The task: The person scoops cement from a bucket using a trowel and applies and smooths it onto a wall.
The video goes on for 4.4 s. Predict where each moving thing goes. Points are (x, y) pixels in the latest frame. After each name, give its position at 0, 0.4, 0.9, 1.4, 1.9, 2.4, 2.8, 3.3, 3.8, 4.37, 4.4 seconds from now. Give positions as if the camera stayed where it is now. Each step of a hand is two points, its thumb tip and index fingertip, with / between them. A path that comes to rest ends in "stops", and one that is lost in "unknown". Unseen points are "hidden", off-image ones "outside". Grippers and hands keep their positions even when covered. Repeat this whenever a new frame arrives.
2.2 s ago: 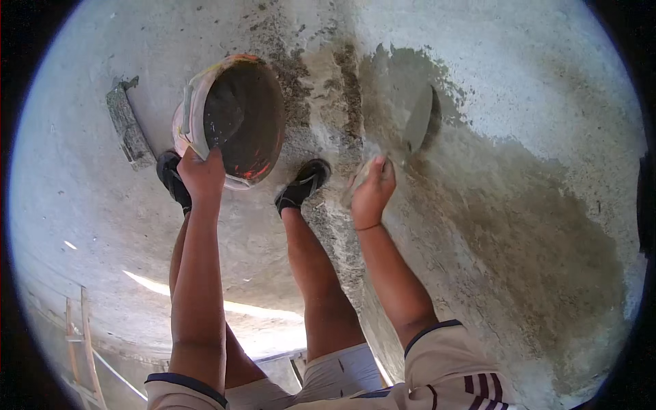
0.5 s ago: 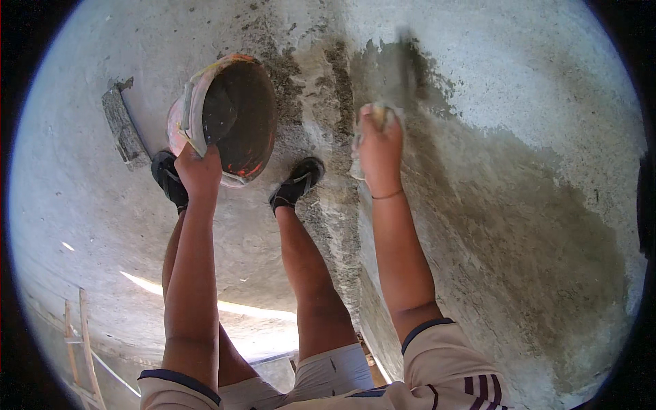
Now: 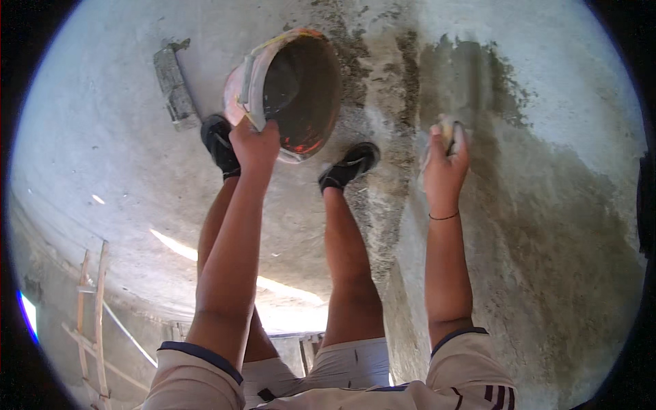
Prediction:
pointed masonry trowel: (466, 102) (293, 103) (285, 101) (285, 88) (330, 110) (466, 135) (490, 138) (481, 134) (480, 122) (495, 155) (484, 144)
left hand: (268, 120)/(261, 113) (255, 120)/(251, 115) (241, 129)/(241, 121) (246, 126)/(245, 120) (246, 124)/(242, 115) (251, 115)/(245, 108) (259, 115)/(251, 108) (254, 116)/(248, 108) (257, 116)/(251, 106) (257, 116)/(248, 115) (258, 115)/(248, 114)
right hand: (438, 125)/(436, 122) (314, 142)/(317, 133) (301, 130)/(303, 130) (307, 120)/(313, 112) (343, 152)/(354, 136) (439, 173)/(430, 170) (466, 171)/(448, 158) (453, 165)/(443, 160) (463, 158)/(447, 158) (456, 175)/(438, 166) (450, 174)/(432, 164)

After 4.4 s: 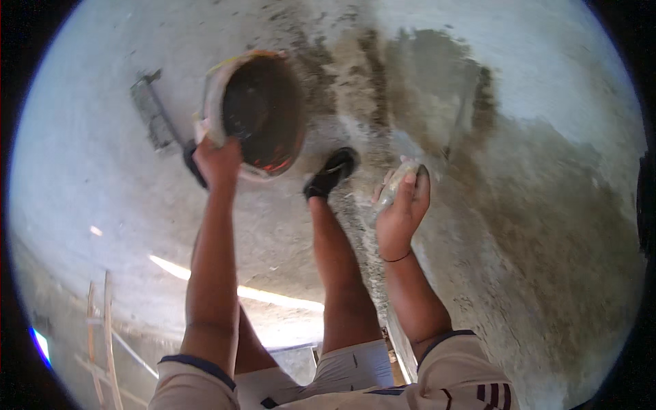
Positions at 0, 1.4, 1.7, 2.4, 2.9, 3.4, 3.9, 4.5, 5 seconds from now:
cement-stained bucket: (254, 115) (248, 120) (251, 123) (259, 135) (290, 131) (276, 126) stops
pointed masonry trowel: (451, 133) (236, 112) (265, 121) (362, 166) (454, 148) (484, 150) (467, 139) (463, 132) (465, 137)
left hand: (229, 137)/(220, 136) (214, 150)/(213, 139) (219, 152)/(218, 142) (235, 193)/(227, 176) (257, 171)/(255, 162) (248, 166)/(244, 157) stops
right hand: (417, 170)/(399, 162) (274, 139)/(271, 121) (300, 156)/(303, 134) (366, 216)/(373, 204) (423, 184)/(418, 190) (459, 197)/(440, 186) (449, 181)/(433, 183) (439, 172)/(431, 172) (448, 183)/(438, 186)

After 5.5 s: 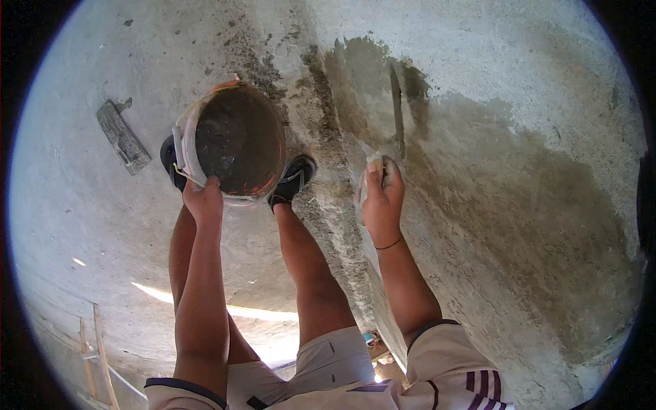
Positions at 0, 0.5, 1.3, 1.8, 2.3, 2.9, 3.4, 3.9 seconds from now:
pointed masonry trowel: (395, 125) (393, 127) (437, 131) (412, 113) (382, 109) (375, 103) (389, 104) (380, 109)
right hand: (376, 164)/(371, 170) (377, 168)/(366, 165) (392, 164)/(382, 162) (386, 151)/(379, 155) (363, 146)/(362, 152) (362, 139)/(361, 145) (367, 137)/(363, 144) (368, 146)/(365, 150)

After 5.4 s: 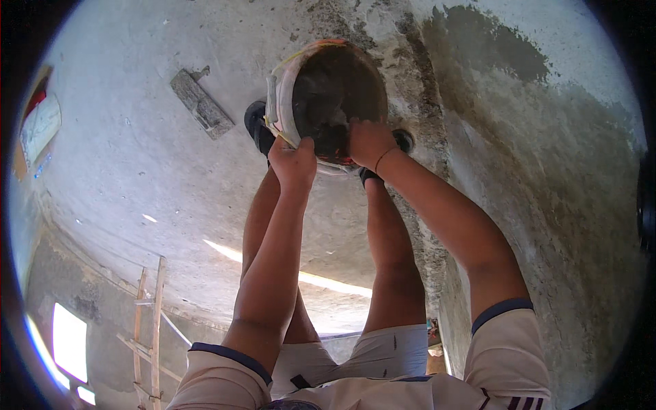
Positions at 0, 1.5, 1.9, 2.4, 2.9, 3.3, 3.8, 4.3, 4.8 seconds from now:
cement-stained bucket: (329, 105) (340, 95) (344, 93) (343, 94) (338, 96) stops
pointed masonry trowel: (330, 111) (416, 101) (477, 82) (499, 91) (484, 79) (474, 76) (516, 79) (508, 77) (466, 67)
left hand: (306, 139)/(304, 126) (314, 128)/(310, 119) (316, 123)/(313, 117) (314, 124)/(312, 115) (310, 126)/(308, 118) (310, 126)/(308, 115) stops
right hand: (357, 141)/(361, 131) (415, 150)/(423, 141) (458, 123)/(453, 125) (473, 128)/(468, 127) (466, 116)/(465, 114) (459, 122)/(460, 119) (482, 123)/(477, 118) (484, 119)/(478, 116) (455, 101)/(458, 103)

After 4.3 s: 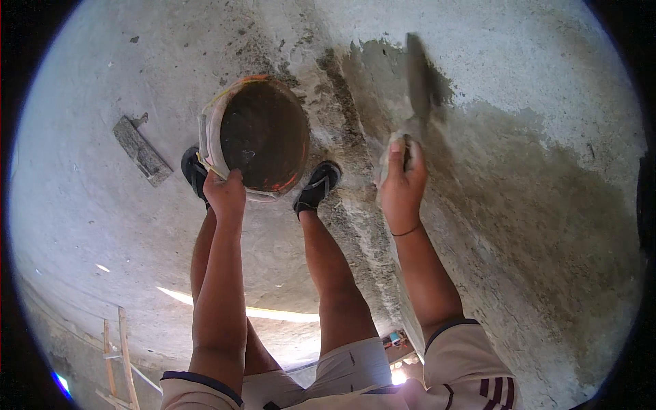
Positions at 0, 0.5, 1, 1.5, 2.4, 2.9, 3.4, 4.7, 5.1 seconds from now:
pointed masonry trowel: (416, 100) (379, 96) (411, 108) (406, 121) (375, 102) (384, 96) (413, 103) (406, 88) (420, 94)
right hand: (394, 144)/(390, 141) (369, 130)/(374, 131) (382, 146)/(382, 141) (382, 153)/(370, 152) (361, 134)/(365, 134) (366, 132)/(370, 129) (381, 136)/(374, 136) (392, 132)/(385, 132) (409, 135)/(393, 142)

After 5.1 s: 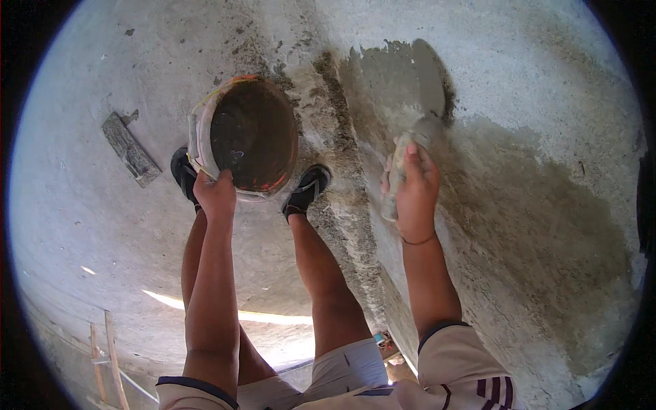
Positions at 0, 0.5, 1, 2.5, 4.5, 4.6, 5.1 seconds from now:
pointed masonry trowel: (426, 105) (433, 85) (420, 128) (399, 91) (416, 125) (413, 109) (406, 105)
right hand: (414, 144)/(397, 150) (411, 124)/(395, 129) (407, 171)/(394, 171) (378, 120)/(373, 129) (401, 168)/(388, 171) (401, 145)/(388, 154) (394, 147)/(387, 154)

